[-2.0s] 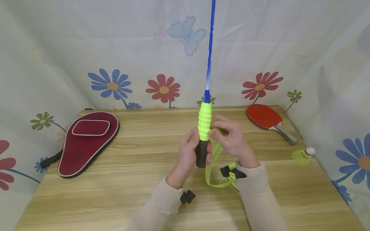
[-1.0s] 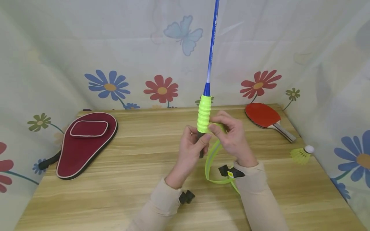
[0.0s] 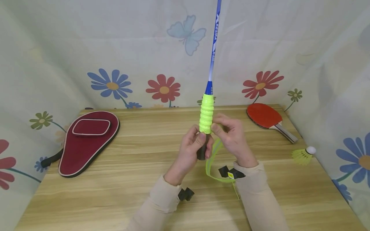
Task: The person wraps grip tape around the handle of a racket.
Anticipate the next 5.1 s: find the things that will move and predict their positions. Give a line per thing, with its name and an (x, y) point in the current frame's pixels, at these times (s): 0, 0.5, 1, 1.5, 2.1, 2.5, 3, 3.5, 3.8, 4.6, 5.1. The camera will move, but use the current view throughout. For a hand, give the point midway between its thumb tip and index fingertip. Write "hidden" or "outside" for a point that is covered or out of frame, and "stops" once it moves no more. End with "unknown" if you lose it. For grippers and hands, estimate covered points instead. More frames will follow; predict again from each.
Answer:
blue badminton racket: (209, 89) (206, 89) (211, 91) (213, 92) (216, 93) (222, 91) (215, 92) (215, 93) (213, 91) (211, 94) (207, 93)
left hand: (203, 133) (202, 132) (201, 134) (202, 137) (202, 135) (205, 131) (199, 134) (201, 134) (200, 132) (197, 138) (197, 139)
right hand: (205, 124) (205, 125) (206, 127) (207, 130) (204, 130) (204, 125) (200, 128) stops

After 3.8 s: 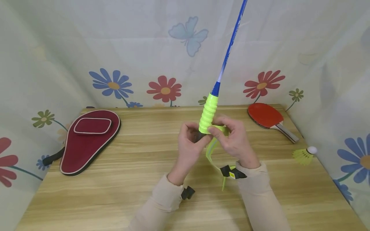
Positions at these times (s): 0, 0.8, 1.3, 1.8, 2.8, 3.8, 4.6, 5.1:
blue badminton racket: (216, 90) (214, 93) (210, 92) (208, 90) (202, 88) (205, 88) (207, 91) (213, 88)
left hand: (202, 131) (199, 137) (199, 138) (201, 138) (210, 131) (203, 129) (201, 129) (210, 132)

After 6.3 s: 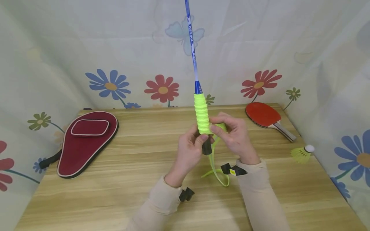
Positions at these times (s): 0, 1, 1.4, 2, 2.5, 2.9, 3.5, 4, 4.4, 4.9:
blue badminton racket: (198, 89) (197, 88) (200, 88) (207, 90) (210, 85) (203, 87) (201, 87) (196, 90) (199, 89) (202, 83)
neon green grip tape: (204, 124) (196, 125) (197, 126) (202, 128) (206, 122) (199, 125) (199, 125) (196, 129) (199, 129) (204, 121)
left hand: (204, 127) (192, 125) (192, 124) (199, 126) (200, 129) (195, 128) (197, 130) (202, 132) stops
right hand: (205, 124) (199, 127) (198, 127) (198, 132) (203, 127) (198, 129) (198, 129) (196, 132) (197, 133) (204, 126)

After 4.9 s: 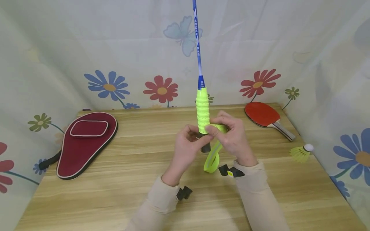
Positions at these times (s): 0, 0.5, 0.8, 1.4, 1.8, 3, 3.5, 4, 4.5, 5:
blue badminton racket: (201, 83) (206, 83) (204, 83) (204, 82) (205, 82) (202, 83) (200, 84) (201, 85) (207, 86) (210, 82)
left hand: (204, 133) (204, 135) (204, 134) (204, 134) (203, 133) (194, 128) (194, 130) (194, 130) (201, 134) (205, 134)
right hand: (203, 126) (204, 127) (205, 126) (207, 126) (206, 126) (201, 128) (199, 129) (196, 130) (199, 131) (203, 127)

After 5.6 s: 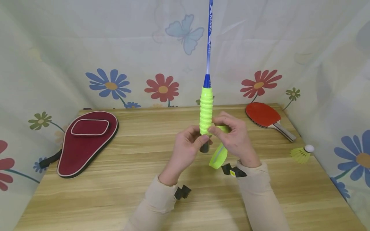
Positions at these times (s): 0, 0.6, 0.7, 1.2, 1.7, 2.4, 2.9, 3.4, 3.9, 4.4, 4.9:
blue badminton racket: (207, 82) (205, 80) (205, 80) (205, 81) (203, 81) (200, 82) (201, 83) (205, 84) (212, 83) (200, 87) (197, 90)
neon green grip tape: (205, 120) (202, 119) (202, 119) (201, 119) (200, 120) (198, 120) (199, 122) (201, 122) (206, 120) (200, 121) (197, 123)
left hand: (205, 133) (201, 130) (201, 129) (196, 125) (195, 127) (198, 128) (197, 131) (198, 131) (199, 125) stops
right hand: (204, 127) (202, 125) (203, 126) (202, 127) (202, 128) (200, 128) (197, 128) (197, 131) (202, 131) (197, 132) (195, 135)

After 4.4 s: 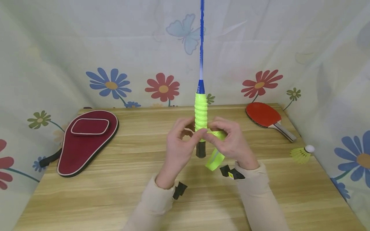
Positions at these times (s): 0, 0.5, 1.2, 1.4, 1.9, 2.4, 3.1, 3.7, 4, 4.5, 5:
blue badminton racket: (201, 88) (198, 91) (195, 91) (194, 91) (192, 91) (191, 91) (190, 92) stops
neon green grip tape: (201, 121) (198, 123) (196, 123) (197, 123) (194, 123) (193, 123) (195, 125) (192, 124) (191, 123) (192, 123) (192, 127)
left hand: (199, 124) (199, 126) (196, 124) (196, 125) (195, 126) (194, 126) (193, 125) (191, 120) stops
right hand: (198, 133) (196, 136) (197, 137) (196, 136) (196, 136) (195, 135) (195, 137) (194, 140) stops

